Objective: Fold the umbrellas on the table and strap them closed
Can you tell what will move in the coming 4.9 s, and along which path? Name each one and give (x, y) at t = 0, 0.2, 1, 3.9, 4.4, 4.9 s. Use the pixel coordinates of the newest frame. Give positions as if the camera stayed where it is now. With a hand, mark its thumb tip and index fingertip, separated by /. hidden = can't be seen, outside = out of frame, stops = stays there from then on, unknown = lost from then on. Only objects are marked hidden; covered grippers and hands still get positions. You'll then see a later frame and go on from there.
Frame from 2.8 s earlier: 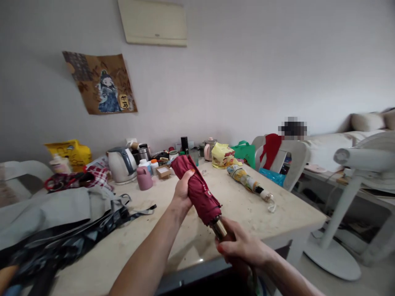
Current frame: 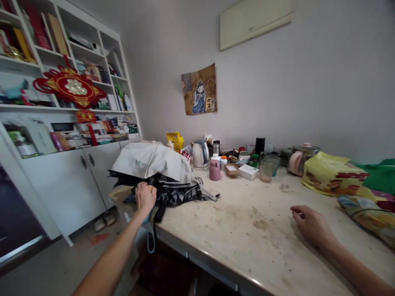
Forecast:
light grey umbrella with black lining and wooden handle: (151, 164) (157, 147) (265, 224) (237, 234) (246, 238) (247, 235)
left hand: (152, 187)/(148, 184) (162, 176)/(158, 173) (261, 177)/(260, 169) (228, 152)/(243, 161) (196, 192)/(228, 166) (255, 197)/(242, 156)

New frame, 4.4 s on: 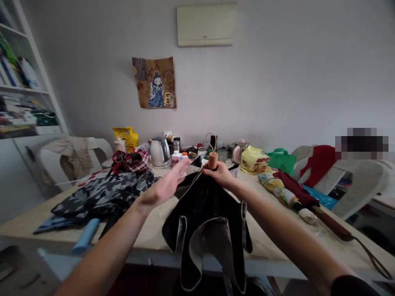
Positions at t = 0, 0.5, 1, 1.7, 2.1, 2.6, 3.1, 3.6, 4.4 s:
light grey umbrella with black lining and wooden handle: (209, 218) (211, 213) (215, 211) (208, 209) (209, 210) (207, 205) (211, 205) (208, 205) (207, 206)
left hand: (161, 188)/(192, 159) (213, 183)/(202, 150) (212, 176)/(213, 168) (217, 172)/(214, 170) (217, 173)/(213, 171) (214, 175)/(210, 172) (213, 176)/(212, 171) (213, 175)/(210, 169) (217, 174)/(215, 169)
right hand: (202, 171)/(204, 168) (205, 163)/(203, 153) (247, 188)/(238, 172) (219, 177)/(215, 173) (212, 206)/(217, 212) (217, 174)/(215, 175) (236, 187)/(233, 182) (213, 176)/(208, 169) (212, 177)/(214, 164)

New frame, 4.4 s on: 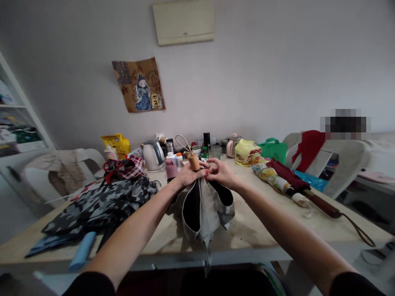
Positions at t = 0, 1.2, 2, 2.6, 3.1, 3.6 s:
light grey umbrella with black lining and wooden handle: (202, 206) (212, 196) (201, 154) (229, 172) (234, 170) (239, 169)
left hand: (209, 172)/(207, 168) (207, 165)/(205, 167) (222, 180)/(226, 180) (242, 215)/(248, 212) (223, 202)/(226, 194) (246, 226)/(243, 204)
right hand: (204, 176)/(206, 163) (259, 195)/(252, 194) (252, 205)/(232, 223) unknown

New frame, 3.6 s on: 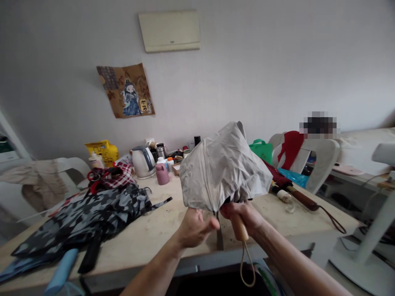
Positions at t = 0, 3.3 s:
light grey umbrella with black lining and wooden handle: (223, 171) (226, 163)
left hand: (228, 225)/(228, 204) (187, 165)/(186, 168)

